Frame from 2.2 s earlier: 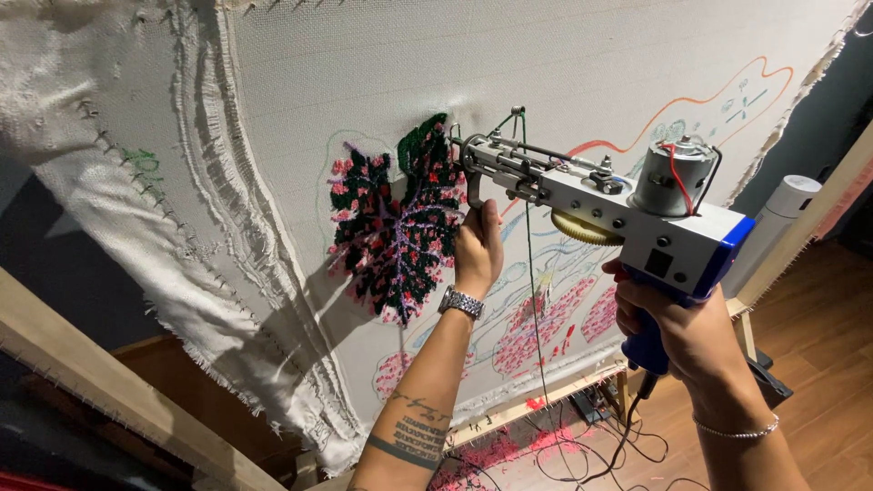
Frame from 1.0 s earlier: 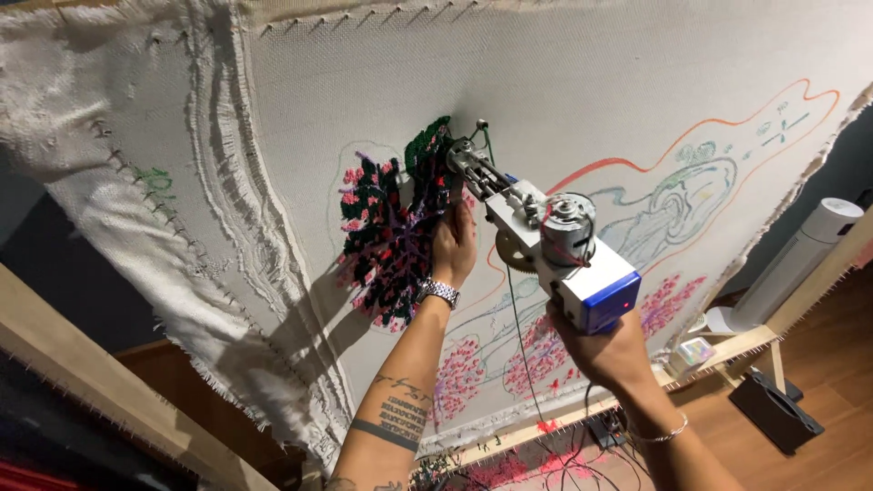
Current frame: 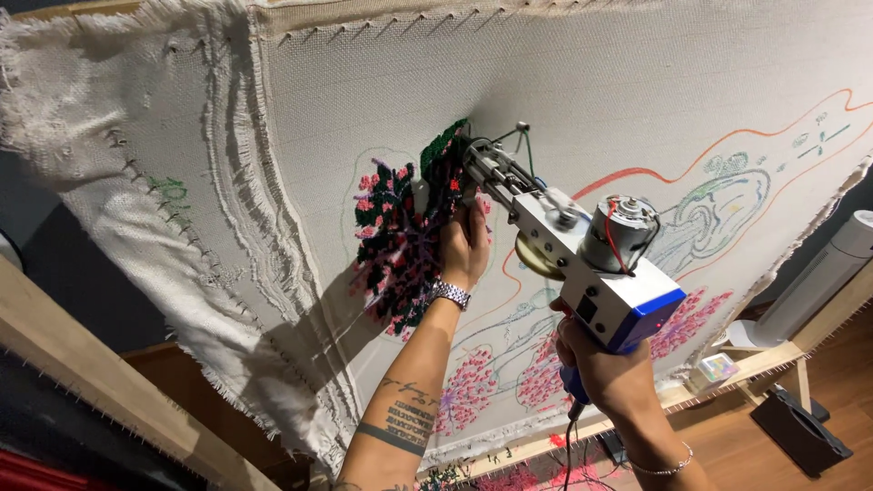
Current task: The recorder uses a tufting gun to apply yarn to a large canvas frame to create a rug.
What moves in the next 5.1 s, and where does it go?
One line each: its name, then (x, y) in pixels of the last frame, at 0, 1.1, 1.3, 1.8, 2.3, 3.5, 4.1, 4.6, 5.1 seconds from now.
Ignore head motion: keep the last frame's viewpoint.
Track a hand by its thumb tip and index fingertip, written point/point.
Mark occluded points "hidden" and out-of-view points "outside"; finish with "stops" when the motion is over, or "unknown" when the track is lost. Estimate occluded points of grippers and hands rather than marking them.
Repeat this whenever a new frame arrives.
blue and silver tufting gun: (589, 267) (598, 266) (604, 264) (646, 249) (697, 263) (643, 324) (349, 213) (413, 302) (447, 336)
green yarn strand: (557, 324) (557, 324) (557, 324) (557, 324) (557, 324) (578, 391) (644, 447) (660, 431) (681, 411)
left hand: (480, 210)/(486, 205) (479, 196)/(483, 192) (477, 192)/(481, 181) (500, 201)/(501, 218) (527, 211)/(523, 231) (544, 327)/(558, 332) (295, 273)/(309, 273) (393, 311)/(398, 327) (410, 331)/(426, 335)
right hand: (565, 323)/(559, 309) (571, 321)/(563, 307) (575, 321)/(566, 305) (621, 326)/(616, 290) (678, 343)/(655, 300) (590, 454)/(602, 464) outside unknown

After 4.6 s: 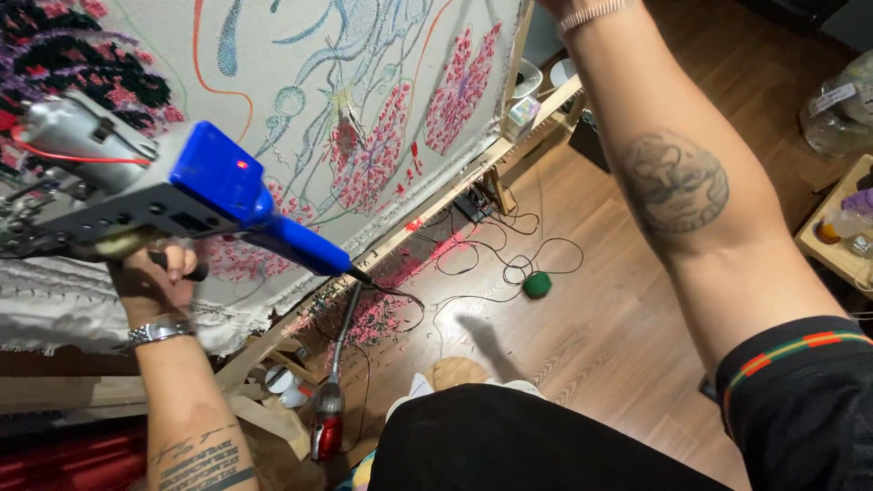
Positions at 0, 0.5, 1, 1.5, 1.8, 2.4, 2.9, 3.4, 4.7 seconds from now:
blue and silver tufting gun: (150, 198) (209, 218) (209, 215) (224, 225) (231, 224) (271, 220) (260, 193) (269, 195) (296, 186)
green yarn ball: (510, 282) (486, 301) (439, 340) (508, 293) stops
green yarn strand: (474, 199) (473, 175) (472, 144) (494, 137) (507, 118) (549, 174) (558, 184) (553, 188) (580, 199)
left hand: (127, 222)/(152, 234) (148, 237)/(180, 230) (160, 240)/(194, 239) (191, 250)/(203, 253) (188, 255)/(206, 253) (204, 251)/(229, 248) (194, 223)/(221, 221) (201, 211)/(240, 214) (229, 189)/(244, 194)

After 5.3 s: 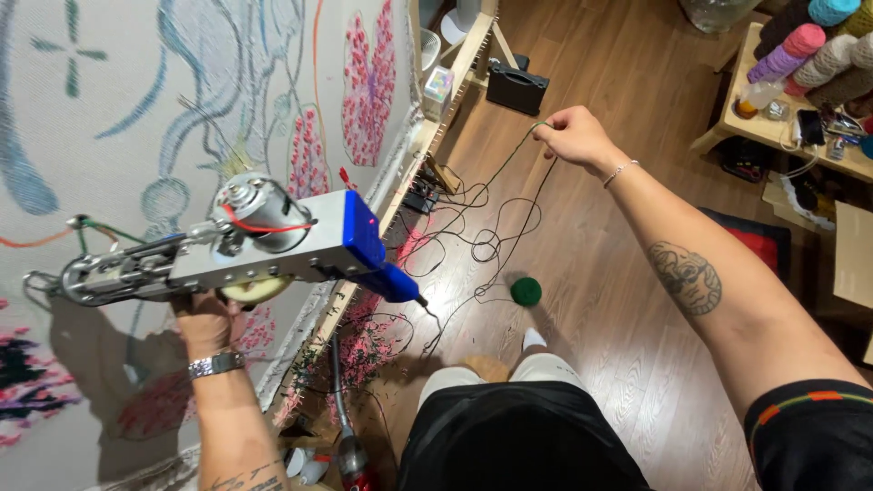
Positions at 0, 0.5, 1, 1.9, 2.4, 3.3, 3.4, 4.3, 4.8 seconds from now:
blue and silver tufting gun: (284, 245) (310, 173) (348, 148) (374, 154) (374, 153) (368, 162) (366, 163) (365, 160) (351, 155)
green yarn strand: (516, 153) (328, 256) (324, 263) (315, 278) (327, 279) (324, 296) (319, 299) (321, 309) (316, 311)
left hand: (205, 268)/(203, 256) (237, 225)/(247, 226) (266, 216)/(276, 218) (265, 227)/(273, 229) (273, 227)/(265, 223) (274, 233)/(274, 236) (269, 237)/(264, 237) (274, 241)/(279, 234) (269, 244)/(272, 240)
right hand: (537, 132)/(539, 141) (480, 156)/(478, 135) (384, 204)/(380, 180) (392, 206)/(400, 202) (396, 207)/(397, 199) (387, 213)/(390, 205) (386, 214)/(390, 207) (385, 214)/(388, 207) (373, 207)/(378, 200)

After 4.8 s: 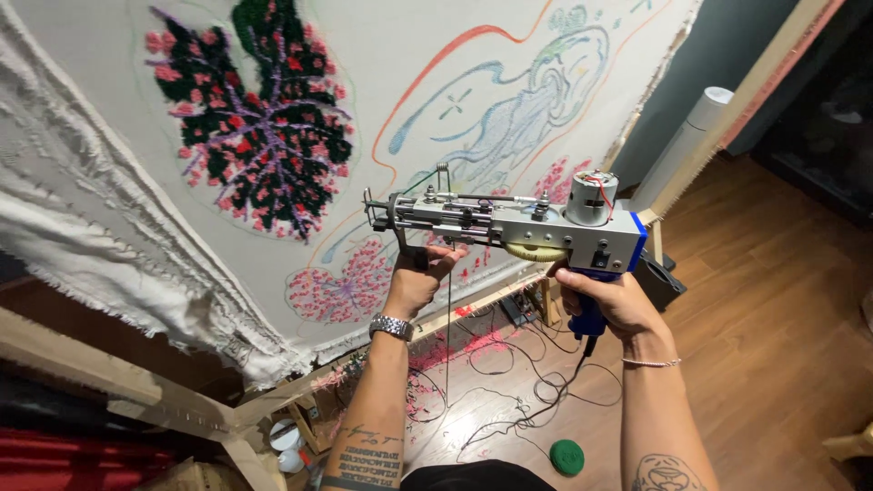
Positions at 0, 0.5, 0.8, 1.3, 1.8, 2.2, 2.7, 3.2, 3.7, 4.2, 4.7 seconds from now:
blue and silver tufting gun: (562, 236) (523, 199) (531, 162) (556, 117) (533, 103) (466, 133) (463, 142) (461, 147) (469, 146) (477, 151) (478, 141)
green yarn strand: (449, 321) (418, 289) (402, 267) (436, 222) (428, 211) (413, 230) (420, 233) (414, 233) (416, 230) (415, 234) (405, 218)
left hand: (457, 256)/(458, 255) (425, 224)/(425, 220) (411, 180)/(407, 170) (423, 122)/(416, 113) (412, 108)/(407, 103) (389, 114)/(392, 113) (364, 121)/(370, 108) (363, 103)/(352, 97) (358, 99)/(358, 92) (355, 89)/(356, 80) (366, 87)/(352, 79)
right hand: (563, 276)/(565, 274) (536, 252)/(525, 244) (532, 224)/(522, 214) (535, 181)/(534, 172) (511, 161)/(515, 157) (447, 179)/(459, 174) (422, 197)/(427, 201) (428, 204)/(425, 196) (430, 194)/(430, 195) (431, 191)/(429, 181) (435, 191)/(439, 196)

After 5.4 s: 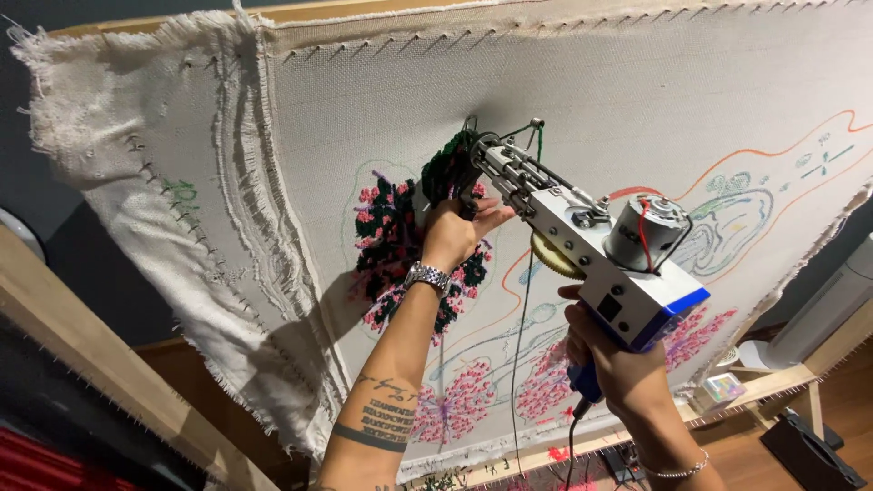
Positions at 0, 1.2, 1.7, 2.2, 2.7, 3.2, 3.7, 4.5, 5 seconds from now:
blue and silver tufting gun: (614, 273) (696, 275) (679, 275) (646, 279) (639, 287) (602, 281) (563, 291) (571, 290) (575, 295)
green yarn strand: (521, 334) (532, 342) (529, 346) (516, 346) (519, 357) (512, 358) (491, 353) (516, 357) (517, 357)
left hand: (500, 214)/(496, 205) (549, 250)/(565, 242) (547, 271)/(545, 275) (535, 286)/(534, 291) (535, 286)/(534, 291) (523, 264)/(523, 270) (495, 241)/(484, 253) (481, 234)/(456, 257) (486, 221)/(466, 253)
right hand: (571, 311)/(565, 298) (659, 330)/(646, 303) (652, 335)/(639, 311) (637, 344)/(620, 327) (627, 353)/(611, 334) (580, 339)/(575, 325) (549, 344)/(552, 323) (539, 341)/(535, 326) (539, 345)/(537, 329)

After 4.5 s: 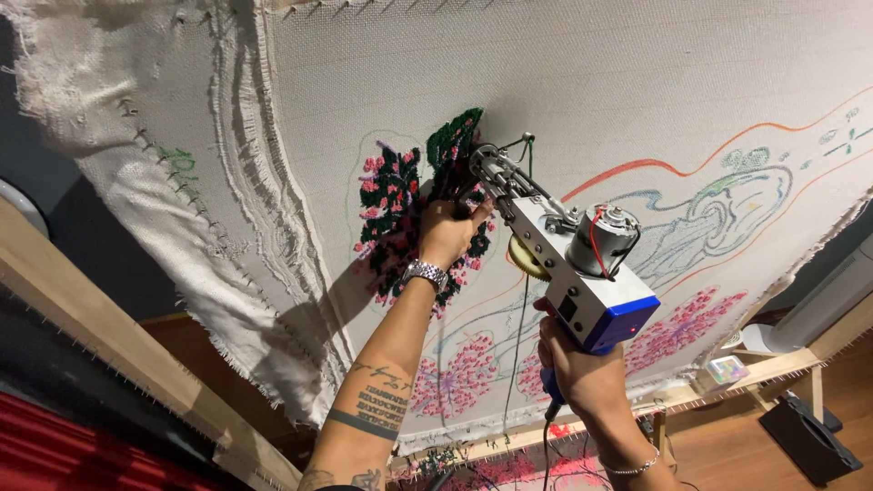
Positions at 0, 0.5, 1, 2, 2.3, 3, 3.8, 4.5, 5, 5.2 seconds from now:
blue and silver tufting gun: (580, 270) (583, 275) (587, 276) (594, 260) (600, 255) (610, 255) (701, 290) (680, 276) (663, 268) (644, 259)
green yarn strand: (520, 334) (520, 334) (521, 333) (524, 326) hidden hidden (567, 337) (554, 343) stops
left hand: (488, 209)/(461, 231) (493, 195)/(472, 229) (480, 210)/(474, 192) (480, 186)/(474, 187) (494, 177)/(463, 205) (495, 171)/(465, 199) (569, 246)/(580, 230) (564, 258)/(571, 261) (557, 258)/(553, 265) (549, 244)/(551, 248)
right hand: (544, 322)/(540, 307) (544, 326)/(542, 310) (544, 327)/(544, 310) (550, 312)/(548, 297) (557, 312)/(557, 294) (564, 309)/(560, 290) (667, 355)/(660, 320) (654, 354)/(648, 320) (639, 342)/(631, 315) (620, 333)/(616, 310)

